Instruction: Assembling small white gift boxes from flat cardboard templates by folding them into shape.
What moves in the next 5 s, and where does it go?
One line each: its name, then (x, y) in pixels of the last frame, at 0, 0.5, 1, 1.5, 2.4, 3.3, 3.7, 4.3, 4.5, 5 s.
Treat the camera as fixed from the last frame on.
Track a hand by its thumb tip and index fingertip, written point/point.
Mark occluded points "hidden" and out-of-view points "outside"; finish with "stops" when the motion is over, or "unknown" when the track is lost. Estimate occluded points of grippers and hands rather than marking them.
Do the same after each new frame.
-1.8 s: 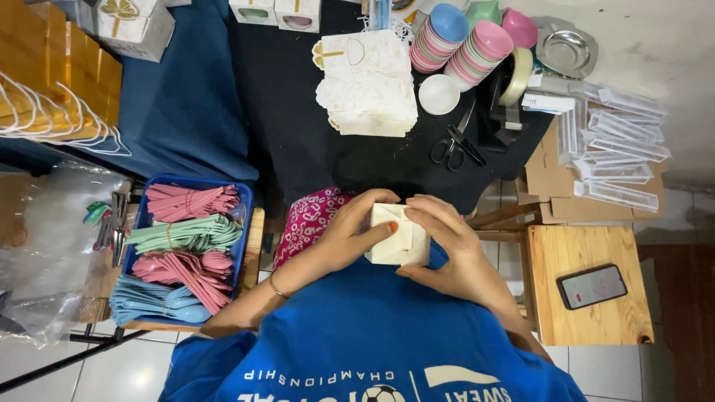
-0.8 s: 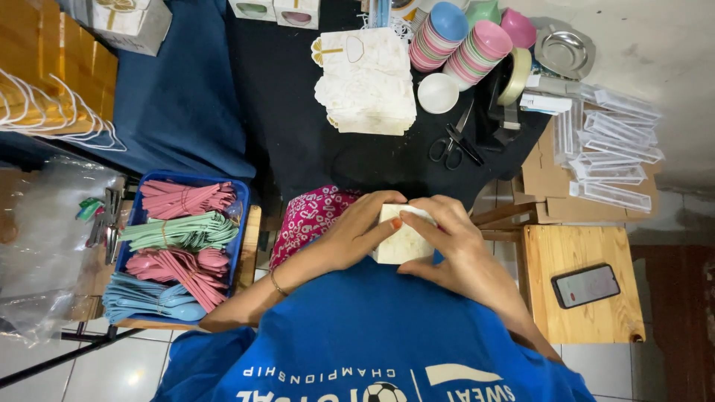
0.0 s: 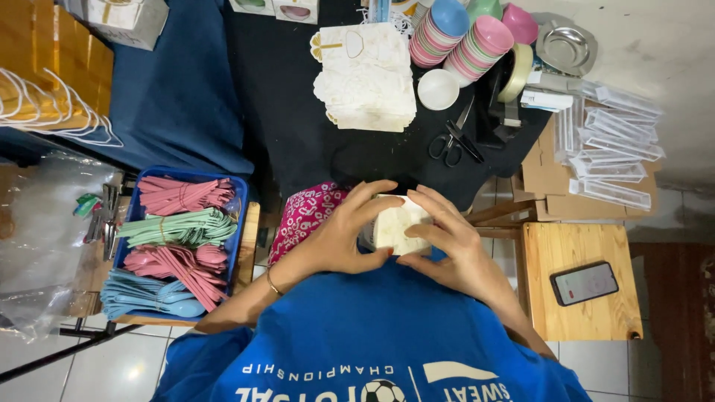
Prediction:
white gift box with gold bow: (401, 226) (400, 220) (398, 218) (397, 216) (390, 194) (385, 166) (402, 142) (408, 130) (408, 138) (411, 139)
left hand: (393, 250)/(407, 203) (391, 244)/(403, 200) (391, 243)/(397, 199) (396, 250)/(404, 205) (373, 150)/(395, 182) (365, 172)/(362, 148) (385, 145)/(380, 125) (407, 137)/(399, 99) (404, 132)/(400, 106) (396, 137)/(394, 107)
right hand: (397, 255)/(409, 236) (400, 246)/(404, 241) (400, 243)/(403, 240) (394, 250)/(395, 221) (410, 234)/(428, 163) (420, 169)/(413, 143) (407, 172)/(415, 141) (416, 143)/(404, 138) (411, 149)/(415, 145) (437, 145)/(430, 140)

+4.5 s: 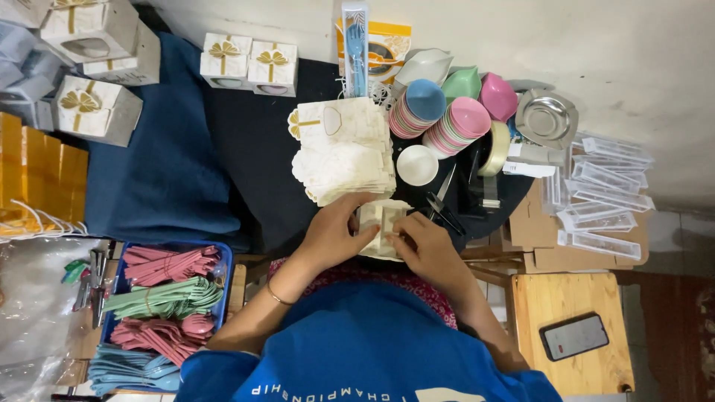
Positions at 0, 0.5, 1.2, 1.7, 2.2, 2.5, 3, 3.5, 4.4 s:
small white bowl: (417, 165) (417, 165) (417, 165) (418, 164) (401, 198) (481, 196) (478, 223) (460, 199) (376, 186)
small white bowl: hidden hidden hidden (405, 172) (382, 204) (379, 181) (431, 100) stops
left hand: (378, 227)/(375, 195) (371, 229)/(370, 193) (361, 221)/(357, 188) (369, 207)/(363, 162) (400, 231)/(393, 168) (397, 199)/(373, 168) (444, 113)/(425, 89) (450, 200)/(453, 141) (380, 206)/(371, 202)
right hand: (387, 238)/(392, 232) (414, 232)/(406, 228) (422, 191)/(420, 182) (420, 190)/(415, 188) (410, 225)/(407, 220) (496, 220)/(494, 214) (491, 241)/(489, 238) (481, 222)/(475, 220) (440, 223)/(444, 206)

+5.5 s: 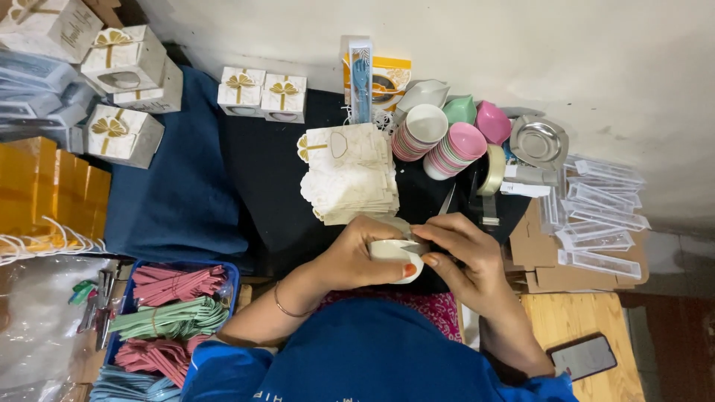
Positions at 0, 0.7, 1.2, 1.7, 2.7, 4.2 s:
small white bowl: (395, 259) (399, 268) (400, 270) (402, 266) (403, 266) (411, 245)
black thread snips: (416, 246) (418, 256) (419, 258) (423, 255) (429, 251) (476, 248)
left hand: (420, 266)/(395, 273) (423, 281)/(399, 287) (422, 284)/(398, 285) (422, 281)/(409, 283) (426, 274)/(405, 279) (388, 232)/(436, 210)
right hand: (424, 251)/(415, 226) (429, 260)/(419, 237) (428, 261)/(417, 243) (430, 258)/(422, 235) (436, 257)/(424, 242) (479, 258)/(474, 228)

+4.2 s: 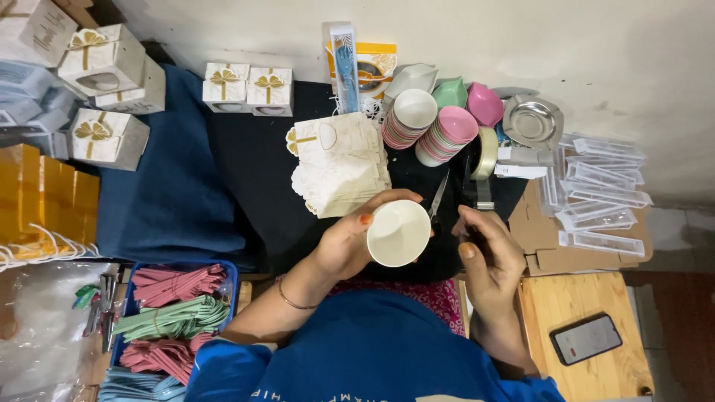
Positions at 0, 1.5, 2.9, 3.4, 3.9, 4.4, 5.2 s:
white gift box with gold bow: hidden (380, 228) (373, 231) (368, 232) (369, 229) (366, 233) (377, 234)
small white bowl: (398, 232) (382, 225) (377, 234) stops
black thread snips: (465, 231) (409, 189) stops
left hand: (371, 219)/(422, 195) (378, 221)/(387, 179) (343, 267)/(344, 216) (350, 265)/(365, 239) (353, 258)/(362, 250) (357, 257)/(365, 249) (358, 259)/(370, 246)
right hand: (467, 241)/(461, 211) (388, 252)/(405, 191) (398, 226)/(389, 218) (380, 219)/(368, 213) (377, 219)/(372, 205) (365, 230)/(360, 227) (402, 240)/(395, 229)

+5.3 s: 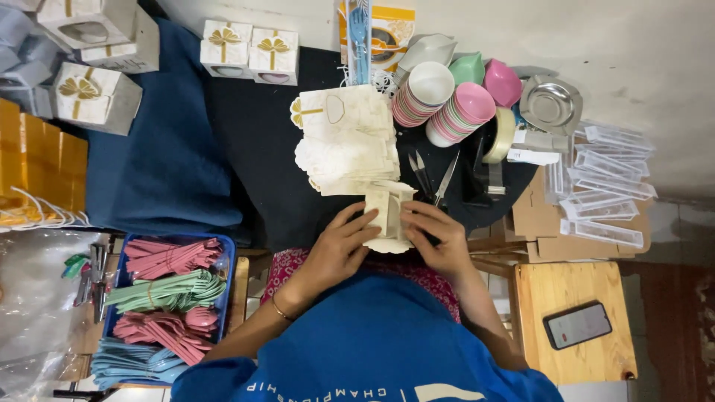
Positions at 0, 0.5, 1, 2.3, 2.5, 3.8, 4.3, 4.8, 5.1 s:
white gift box with gold bow: (388, 217) (390, 210) (389, 211) (386, 226) (388, 232) (378, 230) (378, 228) (381, 234) (381, 235)
left hand: (368, 243)/(381, 229) (376, 234)/(380, 226) (376, 220)/(367, 190) (389, 231)/(389, 205) (392, 226)/(395, 209) (378, 221)/(377, 225) (373, 220)/(376, 219) (379, 224)/(377, 225) (374, 225)/(371, 227)
right hand: (406, 225)/(399, 214) (407, 233)/(402, 224) (401, 231)/(424, 201) (401, 219)/(401, 208) (403, 215)/(396, 208) (382, 215)/(375, 208) (383, 213)/(376, 213) (376, 222)/(371, 218) (379, 220)/(375, 216)

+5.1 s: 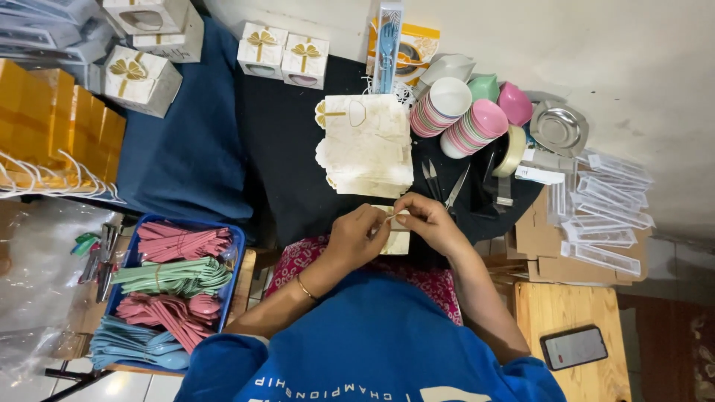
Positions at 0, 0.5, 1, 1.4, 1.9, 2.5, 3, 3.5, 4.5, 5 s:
left hand: (388, 221)/(384, 223) (386, 221)/(385, 223) (387, 223)/(379, 226) (372, 234)/(375, 228) (376, 227)/(381, 227) (383, 228)/(382, 234) (381, 232)/(384, 227) (387, 248)/(396, 221) (390, 228)/(378, 198) (390, 230)/(386, 209)
right hand: (392, 217)/(389, 212) (392, 225)/(391, 221) (389, 232)/(389, 236) (388, 235)/(392, 236) (391, 235)/(392, 238) (384, 243)/(387, 242) (400, 239)/(399, 234) (397, 248)/(398, 244) (404, 235)/(402, 235) (400, 242)/(403, 241)

